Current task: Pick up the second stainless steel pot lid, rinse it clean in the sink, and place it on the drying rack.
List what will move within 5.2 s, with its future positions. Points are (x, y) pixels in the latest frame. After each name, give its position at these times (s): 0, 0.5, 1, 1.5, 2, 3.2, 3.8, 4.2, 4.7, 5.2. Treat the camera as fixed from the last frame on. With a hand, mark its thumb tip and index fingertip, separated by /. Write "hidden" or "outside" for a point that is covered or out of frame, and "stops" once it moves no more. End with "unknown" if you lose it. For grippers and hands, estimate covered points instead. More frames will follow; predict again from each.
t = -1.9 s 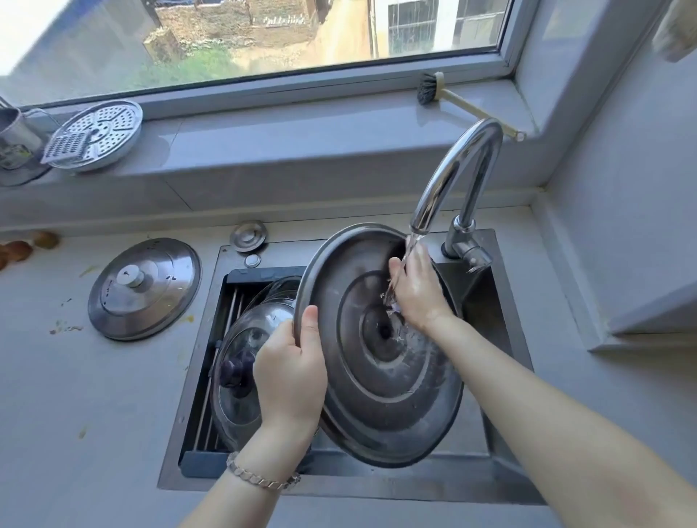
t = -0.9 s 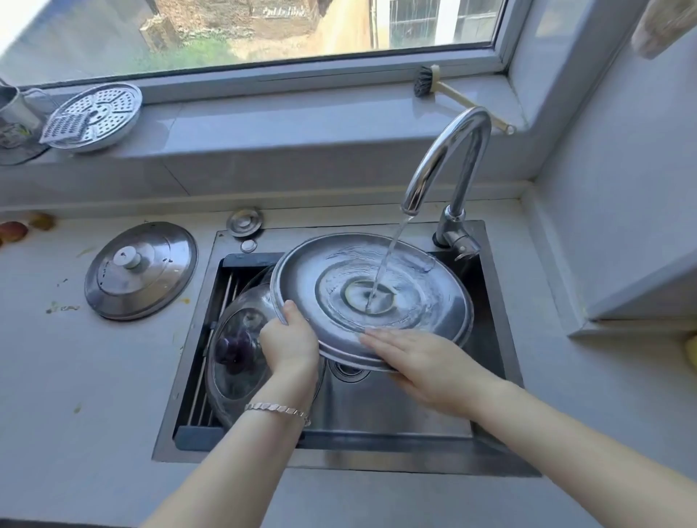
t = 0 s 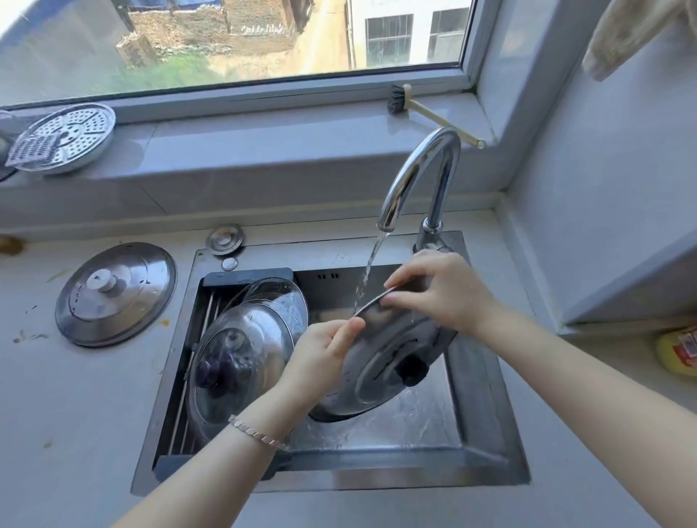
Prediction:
large steel pot lid with black knob: (387, 354) (366, 343) (368, 338) (362, 337) (355, 324) (320, 287) (352, 328) (355, 330) (329, 306) (320, 311)
left hand: (361, 314)/(342, 349) (291, 287)/(326, 318) (294, 281)/(324, 313) (298, 299)/(312, 343) (277, 284)/(306, 313) (232, 284)/(271, 292) (269, 284)/(304, 312) (274, 286)/(311, 313) (236, 272)/(273, 295) (220, 287)/(257, 302)
right hand: (381, 298)/(378, 285) (314, 300)/(322, 262) (348, 258)/(358, 239) (376, 244)/(387, 270) (319, 262)/(348, 240) (366, 297)/(395, 285) (348, 252)/(357, 226) (323, 269)/(325, 243) (353, 271)/(361, 276) (345, 280)/(351, 277)

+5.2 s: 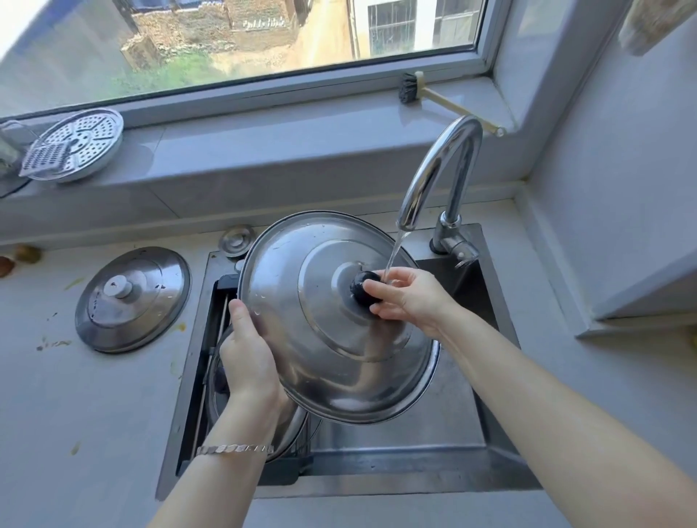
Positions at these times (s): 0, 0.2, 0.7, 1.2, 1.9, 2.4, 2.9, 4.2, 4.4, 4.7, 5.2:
large steel pot lid with black knob: (339, 316) (347, 328) (441, 357) (417, 354) (414, 346) (453, 364) (362, 328) (347, 350) (371, 354) (382, 317) (447, 369)
left hand: (236, 294)/(274, 309) (245, 296)/(283, 317) (343, 364)/(363, 375) (337, 349)/(358, 351) (403, 320)/(403, 326) (354, 366)/(376, 394) (272, 286)/(291, 306) (280, 284)/(266, 316) (313, 305)/(314, 314) (352, 287)/(366, 305) (311, 377)/(317, 381)
right hand: (363, 282)/(369, 279) (400, 285)/(392, 299) (520, 300)/(522, 307) (498, 329)/(500, 329) (444, 375)/(418, 332) (524, 317)/(520, 312) (435, 350)/(428, 337) (425, 282)/(432, 263) (364, 353)/(366, 332) (407, 333)/(408, 340) (424, 326)/(440, 336)

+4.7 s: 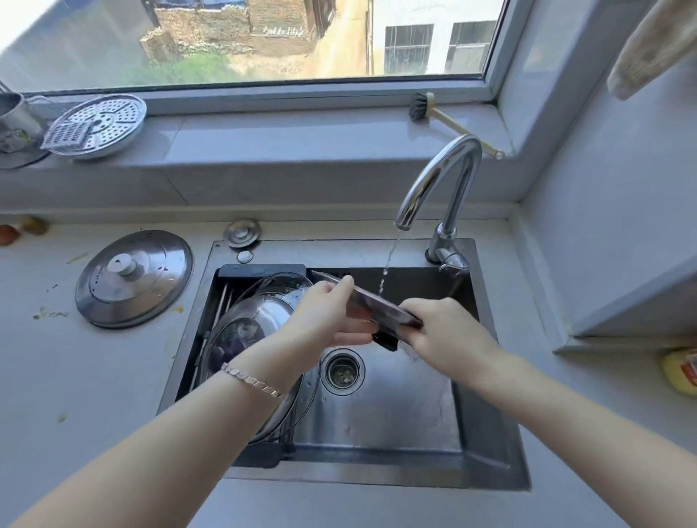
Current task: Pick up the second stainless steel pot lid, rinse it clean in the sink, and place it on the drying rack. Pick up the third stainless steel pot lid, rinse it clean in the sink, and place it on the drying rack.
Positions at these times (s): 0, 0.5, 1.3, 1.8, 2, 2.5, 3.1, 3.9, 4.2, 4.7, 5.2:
large steel pot lid with black knob: (376, 310) (431, 365) (242, 327) (247, 332) (250, 337) (233, 337) (242, 336) stops
steel pot lid with white knob: (133, 278) (133, 278) (133, 278) (133, 278) (133, 278) (134, 277) (183, 275) (433, 327) (416, 326) (384, 317) (379, 313)
left hand: (352, 278)/(363, 296) (304, 360)/(309, 364) (166, 386)/(164, 382) (162, 384)/(161, 383) (168, 373)/(169, 370) (124, 273)/(115, 258) (143, 244)/(142, 230) (400, 308)/(382, 294) (442, 361)/(408, 337) (336, 256)/(341, 284) (316, 245)/(319, 274)
right hand: (398, 325)/(398, 332) (414, 321)/(428, 330) (279, 275)/(291, 277) (289, 297)/(297, 302) (286, 302)/(313, 309) (209, 265)/(216, 258) (218, 254)/(227, 255) (410, 286)/(424, 277) (402, 304)/(416, 307) (435, 255)/(438, 286) (444, 273)/(443, 278)

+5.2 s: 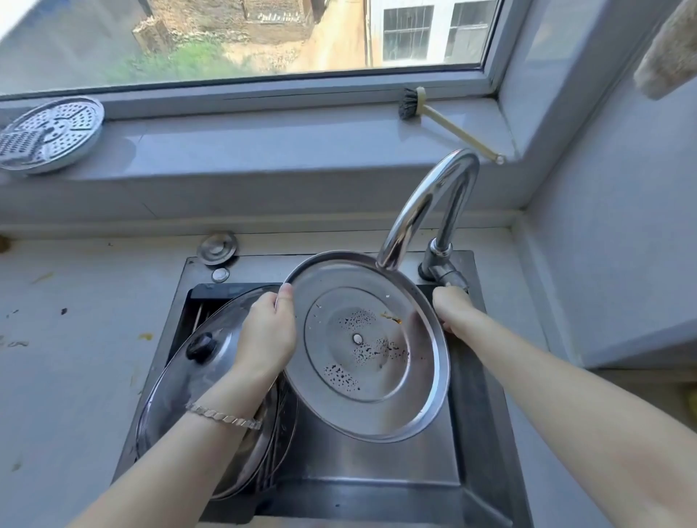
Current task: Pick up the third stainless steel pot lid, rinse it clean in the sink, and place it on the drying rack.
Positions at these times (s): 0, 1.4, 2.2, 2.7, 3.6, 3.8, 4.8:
steel pot lid with white knob: (364, 345) (380, 346) (399, 360) (352, 313) (372, 312) (352, 296) (395, 373)
left hand: (284, 278)/(286, 315) (277, 301)/(295, 342) (289, 313)/(300, 354) (261, 293)/(283, 325) (280, 284)/(300, 317) (292, 256)/(292, 249) (282, 308)/(301, 353)
right hand: (438, 295)/(437, 299) (307, 379)/(305, 312) (311, 329)/(319, 279) (361, 339)/(411, 310) (303, 369)/(279, 323) (374, 402)/(346, 399) (314, 324)/(335, 275)

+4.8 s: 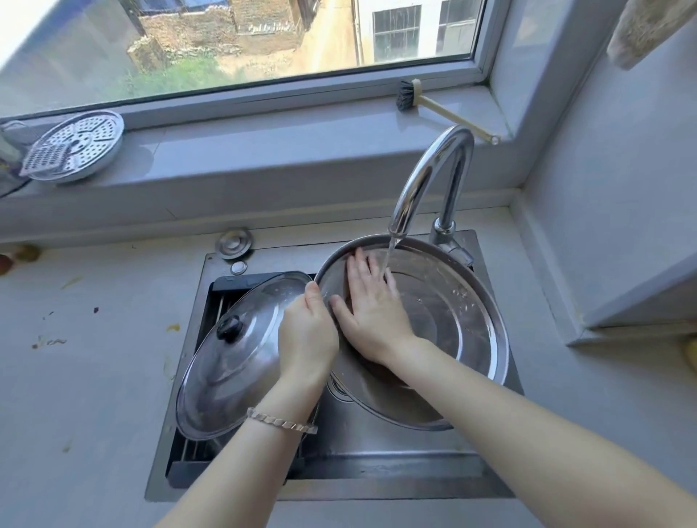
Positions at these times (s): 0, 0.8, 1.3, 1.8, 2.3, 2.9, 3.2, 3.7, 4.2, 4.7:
steel pot lid with white knob: (411, 330) (389, 309) (402, 354) (402, 330) (394, 316) (381, 318) (373, 308) (324, 286) (335, 293) (337, 288)
left hand: (307, 278)/(327, 315) (298, 260)/(315, 301) (366, 315)/(344, 304) (356, 287)/(387, 315) (325, 279)/(358, 307) (317, 276)/(350, 299) (319, 282)/(325, 338) (251, 268)/(276, 274) (259, 285)/(290, 293) (253, 288)/(279, 295)
right hand: (334, 293)/(349, 252) (410, 291)/(420, 260) (422, 365)/(422, 350) (398, 272)/(389, 242) (350, 268)/(368, 235) (326, 268)/(348, 236) (392, 221)/(370, 252) (377, 283)/(377, 263) (340, 313)/(347, 278) (362, 320)/(359, 276)

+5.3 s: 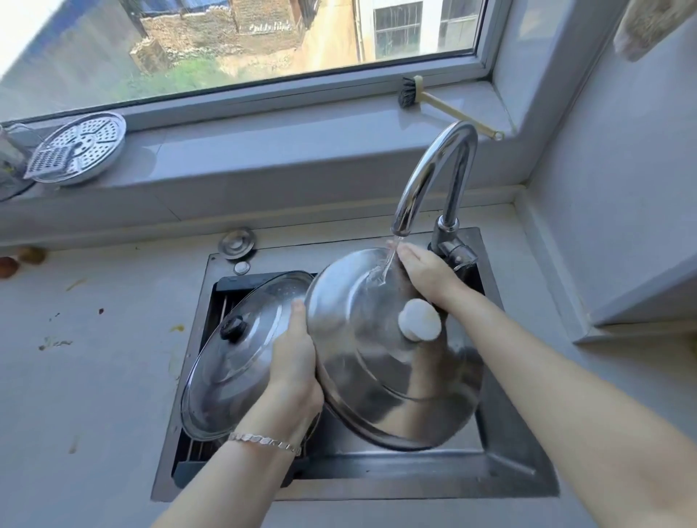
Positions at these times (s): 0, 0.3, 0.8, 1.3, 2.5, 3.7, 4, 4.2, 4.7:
steel pot lid with white knob: (394, 346) (395, 324) (366, 308) (361, 321) (395, 353) (388, 342) (426, 319) (433, 340) (406, 353)
left hand: (302, 292)/(339, 304) (308, 281)/(334, 290) (275, 273)/(310, 279) (276, 281)/(309, 293) (337, 300)/(344, 331) (328, 279)/(343, 297) (339, 309)/(355, 333) (345, 336)/(364, 364) (322, 312)/(329, 338)
right hand: (397, 247)/(384, 247) (315, 295)/(300, 273) (380, 241)/(395, 275) (378, 255)/(391, 289) (453, 336)/(445, 341) (440, 356)/(423, 355) (493, 259)/(484, 282) (485, 247)/(493, 294) (445, 271)/(439, 279)

